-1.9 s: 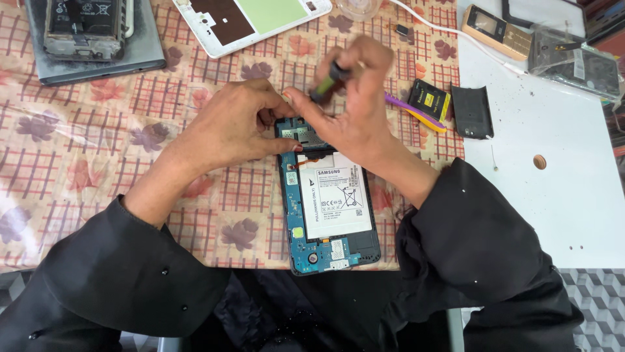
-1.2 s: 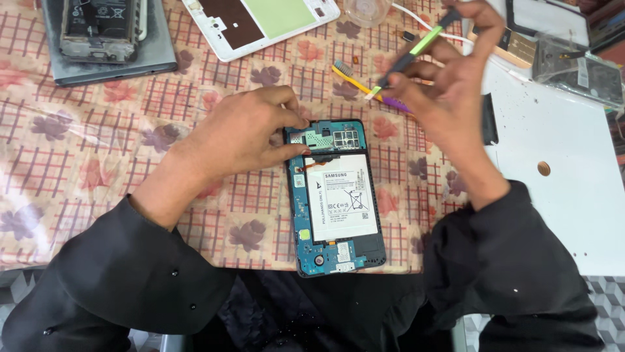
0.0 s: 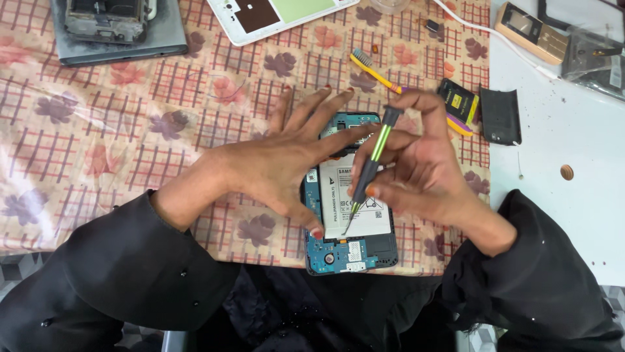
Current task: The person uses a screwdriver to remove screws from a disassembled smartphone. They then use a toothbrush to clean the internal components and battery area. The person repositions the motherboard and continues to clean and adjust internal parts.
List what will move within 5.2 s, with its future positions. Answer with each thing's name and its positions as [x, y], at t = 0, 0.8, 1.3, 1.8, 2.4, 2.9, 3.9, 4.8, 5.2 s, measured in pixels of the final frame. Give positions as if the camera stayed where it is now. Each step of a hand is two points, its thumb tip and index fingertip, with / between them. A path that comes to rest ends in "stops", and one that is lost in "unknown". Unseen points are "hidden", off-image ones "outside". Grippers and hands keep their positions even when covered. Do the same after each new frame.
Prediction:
green and black screwdriver: [371, 168] [389, 221] [383, 229] [377, 233] [384, 226] [388, 199] [390, 202] [391, 205] [394, 275]
opened Samsung phone with white battery: [350, 194] [346, 197] [345, 197] [344, 197] [345, 196] [344, 174] stops
left hand: [305, 239]/[364, 130] [336, 269]/[386, 192] [337, 269]/[387, 200] [339, 273]/[380, 206] [338, 271]/[381, 196] [344, 246]/[376, 189] [343, 245]/[355, 227] stops
right hand: [371, 187]/[394, 107] [387, 246]/[415, 172] [380, 255]/[407, 192] [377, 260]/[402, 195] [378, 251]/[408, 178] [378, 220]/[418, 152] [380, 223]/[420, 155] [381, 228]/[424, 166] [411, 288]/[373, 260]

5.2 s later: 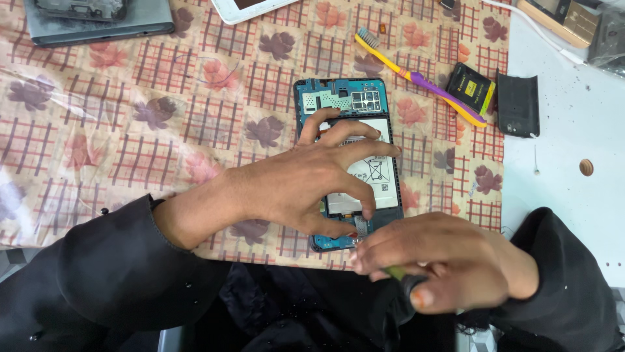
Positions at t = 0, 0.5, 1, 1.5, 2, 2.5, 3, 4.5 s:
green and black screwdriver: [395, 273] [391, 256] [382, 276] [403, 168] [449, 84] [461, 85] [396, 68] [384, 76]
opened Samsung phone with white battery: [348, 164] [346, 165] [345, 164] [348, 162] [346, 163] [358, 205] [364, 203] [357, 202]
left hand: [345, 238]/[356, 222] [339, 240]/[357, 217] [338, 236]/[351, 221] [316, 89]/[323, 54] [315, 119]/[320, 78] [323, 154]/[345, 103] [326, 156]/[336, 102] [327, 120]/[333, 109]
right hand: [412, 286]/[374, 257] [407, 276]/[366, 254] [399, 289]/[361, 257] [400, 187]/[447, 118] [440, 95]/[504, 41] [436, 100]/[528, 49] [372, 85]/[439, 24] [371, 79]/[426, 27]

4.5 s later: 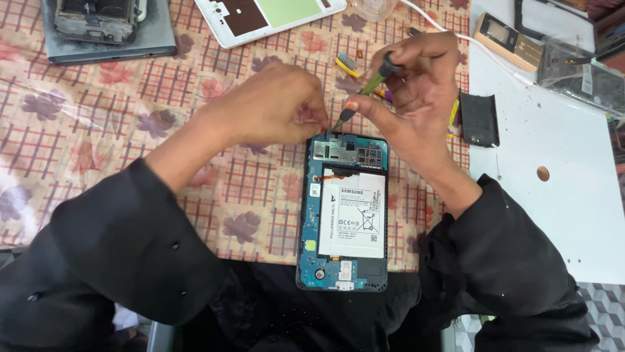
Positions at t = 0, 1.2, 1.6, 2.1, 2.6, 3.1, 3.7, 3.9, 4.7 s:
green and black screwdriver: [363, 94] [371, 95] [368, 92] [358, 96] [438, 58] [423, 64] [388, 77] [360, 66] [358, 69]
opened Samsung phone with white battery: [344, 212] [344, 211] [345, 212] [345, 211] [343, 213] [329, 182] [326, 184] [329, 184] [343, 190]
left hand: [314, 135]/[320, 125] [317, 130]/[326, 126] [318, 130]/[326, 125] [320, 134]/[323, 130] [325, 130]/[333, 121] [294, 104]/[306, 93] [289, 105]/[298, 92] [298, 106]/[301, 88] [301, 123]/[309, 113]
right hand: [353, 97]/[397, 53] [349, 108]/[401, 60] [354, 106]/[396, 58] [351, 105]/[386, 71] [434, 65]/outside [418, 71]/outside [378, 80]/[436, 42] [351, 70]/[407, 35] [349, 83]/[394, 40]

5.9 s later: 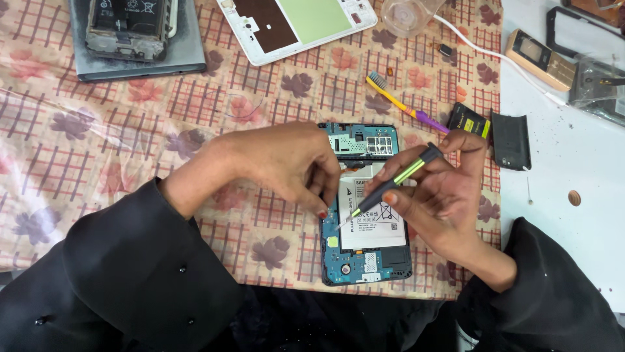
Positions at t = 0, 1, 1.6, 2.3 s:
green and black screwdriver: [389, 187] [421, 237] [410, 236] [448, 217]
opened Samsung phone with white battery: [363, 204] [358, 205] [352, 206] [350, 205]
left hand: [319, 215]/[323, 207] [359, 276]/[366, 264] [344, 291]/[364, 280] [367, 276]/[370, 262]
right hand: [386, 193]/[435, 152] [425, 239]/[468, 202] [413, 244]/[449, 197] [452, 224]/[506, 188]

